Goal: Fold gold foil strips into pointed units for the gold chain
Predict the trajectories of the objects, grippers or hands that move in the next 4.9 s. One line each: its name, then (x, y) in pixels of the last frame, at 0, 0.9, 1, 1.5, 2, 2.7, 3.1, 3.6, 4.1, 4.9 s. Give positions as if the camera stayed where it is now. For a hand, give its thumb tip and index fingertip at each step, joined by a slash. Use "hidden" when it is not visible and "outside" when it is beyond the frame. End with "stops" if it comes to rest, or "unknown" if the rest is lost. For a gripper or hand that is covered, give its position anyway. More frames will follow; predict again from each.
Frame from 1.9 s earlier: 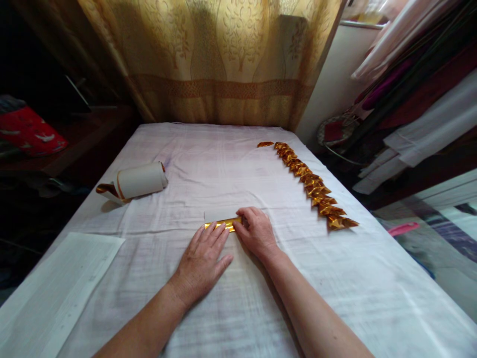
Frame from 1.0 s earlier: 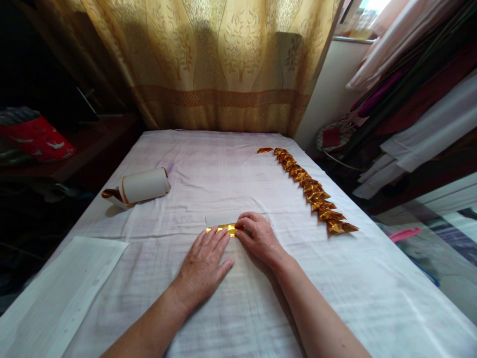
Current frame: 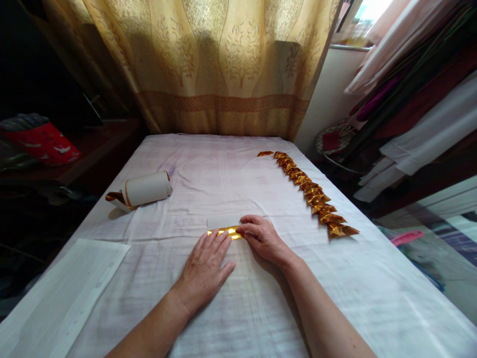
left hand: (230, 262)/(231, 238) (229, 262)/(232, 238) (230, 262)/(231, 238) (229, 263)/(231, 237) (229, 262)/(231, 237) (230, 262)/(233, 237) (230, 263)/(233, 238) (228, 265)/(232, 239) (210, 271)/(214, 243) (215, 265)/(214, 239)
right hand: (243, 232)/(236, 231) (243, 231)/(235, 231) (243, 232)/(235, 231) (243, 232)/(235, 231) (243, 232)/(235, 231) (240, 231)/(235, 231) (234, 231)/(236, 232) (235, 231)/(236, 232) (235, 231)/(236, 232) (215, 262)/(214, 234)

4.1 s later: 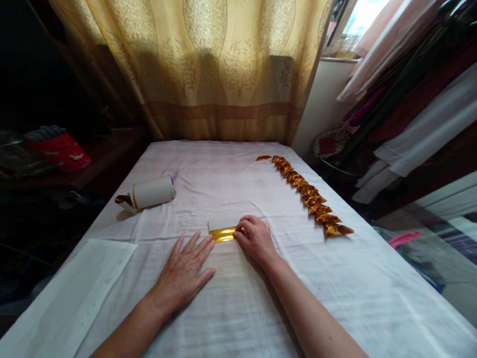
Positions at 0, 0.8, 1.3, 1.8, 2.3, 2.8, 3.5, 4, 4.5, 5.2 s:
left hand: (212, 269)/(216, 243) (216, 263)/(216, 238) (220, 255)/(218, 239) (228, 260)/(229, 238) (214, 262)/(220, 242) (215, 263)/(219, 241) (215, 243)/(216, 239) (215, 238)/(215, 238) (215, 243)/(216, 243) (215, 241)/(214, 245)
right hand: (235, 231)/(236, 232) (216, 260)/(215, 234) (233, 252)/(233, 229) (233, 253)/(233, 229) (236, 251)/(238, 229) (221, 257)/(219, 234) (234, 237)/(232, 237) (223, 240)/(220, 239) (225, 241)/(222, 243) (224, 241)/(223, 245)

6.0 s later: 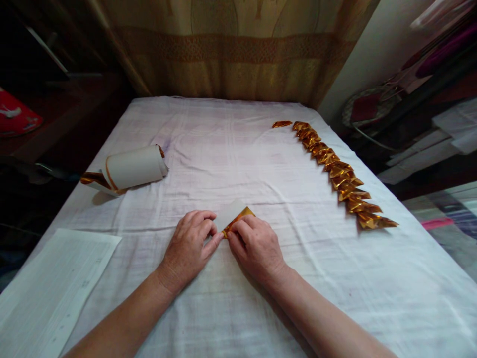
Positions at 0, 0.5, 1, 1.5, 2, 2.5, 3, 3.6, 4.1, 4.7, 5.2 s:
left hand: (219, 233)/(214, 238) (219, 233)/(214, 236) (219, 233)/(214, 234) (219, 234)/(215, 234) (221, 233)/(215, 233) (216, 234)/(215, 232) (216, 234)/(215, 232) (216, 234)/(215, 233) (211, 232)/(215, 232) (227, 236)/(228, 230) (224, 231)/(222, 231)
right hand: (230, 230)/(231, 235) (229, 230)/(231, 235) (229, 231)/(231, 235) (231, 232)/(230, 236) (228, 232)/(230, 235) (234, 233)/(227, 233) (234, 238)/(224, 233) (236, 249)/(226, 240) (241, 249)/(232, 242) (237, 244)/(228, 236) (244, 226)/(237, 221)

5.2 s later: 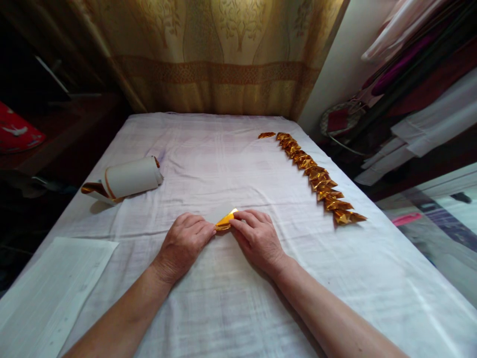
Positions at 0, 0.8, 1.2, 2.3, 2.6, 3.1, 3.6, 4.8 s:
gold foil strip with white backing: (226, 222) (223, 224) (223, 222) (219, 224) (221, 226) (220, 234) (218, 229) (217, 229)
left hand: (215, 232)/(214, 232) (216, 232)/(215, 228) (215, 230)/(214, 229) (212, 229)/(209, 232) (213, 233)/(210, 235) (218, 261)/(222, 241) (221, 265)/(221, 241) (223, 262)/(226, 242)
right hand: (233, 227)/(227, 222) (234, 231)/(225, 224) (233, 230)/(224, 223) (232, 229)/(224, 222) (230, 230)/(226, 229) (231, 246)/(228, 246) (230, 234)/(232, 238) (228, 233)/(232, 237)

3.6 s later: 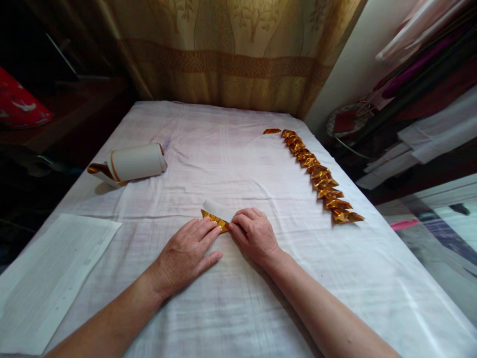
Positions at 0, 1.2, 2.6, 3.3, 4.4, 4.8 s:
gold foil strip with white backing: (218, 218) (218, 217) (217, 219) (215, 225) stops
left hand: (219, 251)/(221, 229) (221, 249)/(225, 231) (214, 249)/(224, 236) (205, 227)/(210, 219) (209, 231)/(207, 232) (207, 227)/(209, 222)
right hand: (230, 223)/(231, 227) (228, 222)/(232, 226) (230, 224)/(226, 227) (224, 235)/(225, 227) (229, 227)/(227, 229) (230, 224)/(233, 226)

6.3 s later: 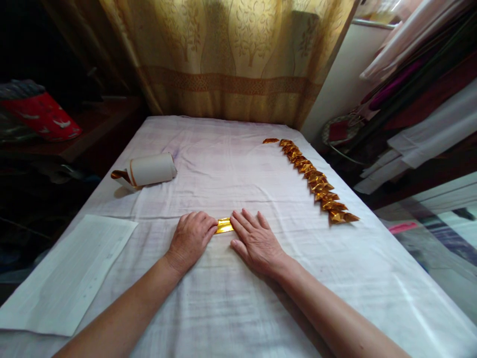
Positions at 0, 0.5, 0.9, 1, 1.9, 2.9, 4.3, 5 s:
left hand: (216, 227)/(216, 227) (215, 227)/(215, 227) (239, 245)/(240, 224) (239, 246)/(239, 224) (214, 252)/(219, 230) (210, 256)/(212, 237) (230, 241)/(231, 223) (231, 231)/(231, 225)
right hand: (229, 242)/(227, 219) (241, 242)/(238, 222) (239, 243)/(237, 220) (240, 243)/(237, 220) (241, 241)/(240, 219) (219, 249)/(216, 227) (232, 245)/(234, 224) (240, 243)/(240, 223)

